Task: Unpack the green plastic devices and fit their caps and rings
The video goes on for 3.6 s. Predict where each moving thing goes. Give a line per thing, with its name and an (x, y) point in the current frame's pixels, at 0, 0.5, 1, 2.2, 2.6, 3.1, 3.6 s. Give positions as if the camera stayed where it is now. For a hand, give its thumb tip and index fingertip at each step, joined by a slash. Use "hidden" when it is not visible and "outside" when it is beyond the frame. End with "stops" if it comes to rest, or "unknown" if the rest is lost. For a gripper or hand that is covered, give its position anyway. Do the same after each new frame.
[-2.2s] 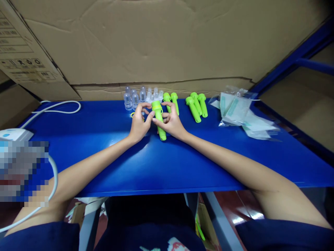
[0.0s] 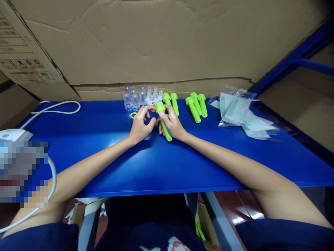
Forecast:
green plastic device: (164, 121) (163, 120) (164, 120) (166, 120) (166, 121) (167, 119) (168, 115)
yellow ring: (161, 109) (161, 107) (162, 107) (166, 107) (166, 107) (167, 106) (170, 109)
left hand: (153, 119)/(157, 111) (154, 117)/(158, 108) (154, 118)/(157, 109) (157, 121)/(163, 110) (155, 123)/(162, 110) (156, 123)/(163, 108) (158, 124)/(166, 106)
right hand: (158, 113)/(160, 109) (156, 114)/(158, 107) (161, 110)/(157, 110) (164, 109)/(162, 111) (164, 109)/(162, 111) (164, 108)/(162, 109) (161, 115)/(164, 104)

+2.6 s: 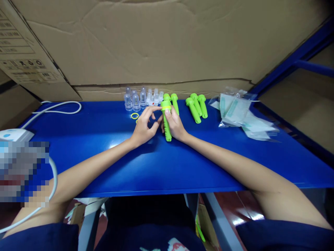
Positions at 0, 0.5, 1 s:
right hand: (164, 110)/(162, 112) (164, 109)/(162, 109) (161, 116)/(164, 105)

